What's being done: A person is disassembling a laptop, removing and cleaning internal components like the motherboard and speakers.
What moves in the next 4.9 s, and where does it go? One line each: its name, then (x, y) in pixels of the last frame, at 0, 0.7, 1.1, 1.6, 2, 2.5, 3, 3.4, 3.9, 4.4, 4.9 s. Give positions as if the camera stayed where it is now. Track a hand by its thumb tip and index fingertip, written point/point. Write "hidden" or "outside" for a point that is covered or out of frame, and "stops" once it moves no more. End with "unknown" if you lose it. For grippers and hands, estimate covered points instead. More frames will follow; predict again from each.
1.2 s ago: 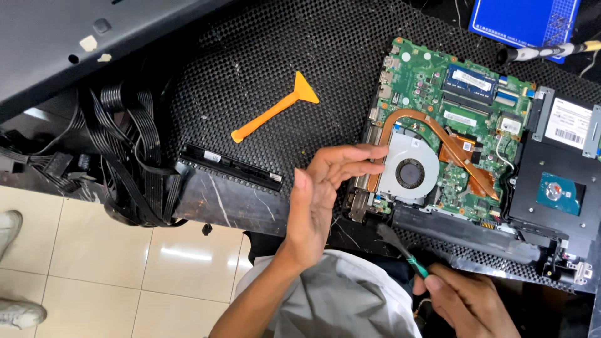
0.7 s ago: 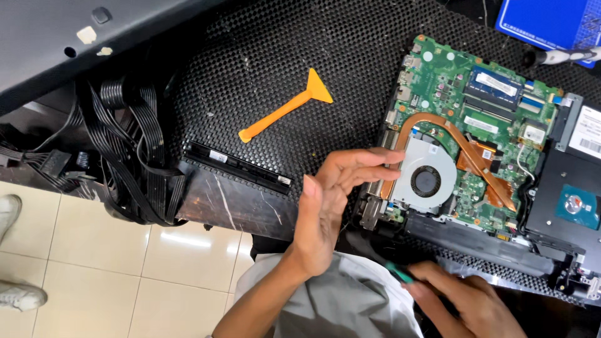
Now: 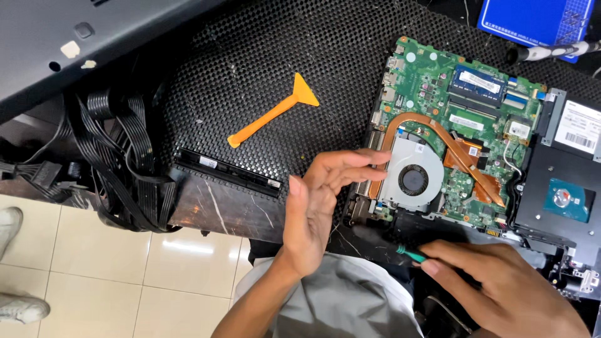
green and black cleaning brush: (412, 254) (420, 262) (418, 266) (382, 255) (381, 257) (402, 255) (428, 264) (389, 280) (438, 244) (425, 271) (406, 265)
left hand: (294, 181)/(368, 166) (296, 182)/(369, 170) (293, 183)/(366, 171) (294, 183)/(371, 174) (293, 180)/(369, 171) (293, 182)/(370, 173) (294, 180)/(369, 174) (294, 179)/(372, 173) (301, 184)/(378, 174) (300, 180)/(377, 169) (299, 175)/(376, 169)
right hand: (426, 265)/(419, 258) (434, 280)/(426, 265) (430, 282)/(422, 265) (394, 274)/(395, 266) (389, 271)/(392, 273) (402, 272)/(397, 280) (433, 285)/(425, 294) (409, 286)/(405, 281) (441, 267)/(425, 270) (436, 279)/(431, 270) (420, 278)/(418, 267)

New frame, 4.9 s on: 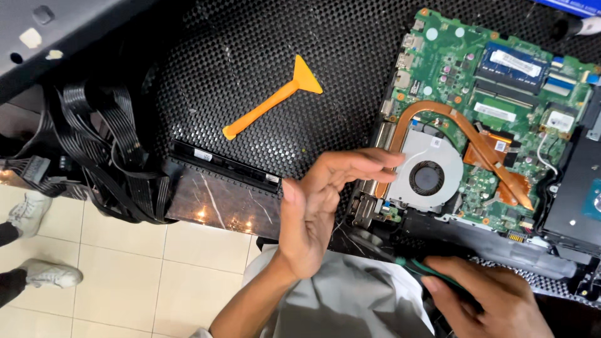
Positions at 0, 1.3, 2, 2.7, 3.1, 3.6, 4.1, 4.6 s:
green and black cleaning brush: (414, 267) (424, 291) (421, 264) (426, 245) (411, 263) (409, 258) (410, 268) (423, 264)
left hand: (285, 182)/(378, 173) (278, 202)/(367, 192) (280, 195)/(371, 186) (272, 184)/(359, 171) (270, 187)/(362, 166) (270, 186)/(362, 169) (275, 188)/(365, 174) (282, 187)/(373, 166)
right hand: (428, 282)/(427, 269) (433, 307)/(436, 303) (440, 290)/(436, 275) (437, 271)/(442, 266) (424, 286)/(432, 281) (424, 284)/(436, 284) (426, 293)/(438, 280) (437, 280)/(445, 266)

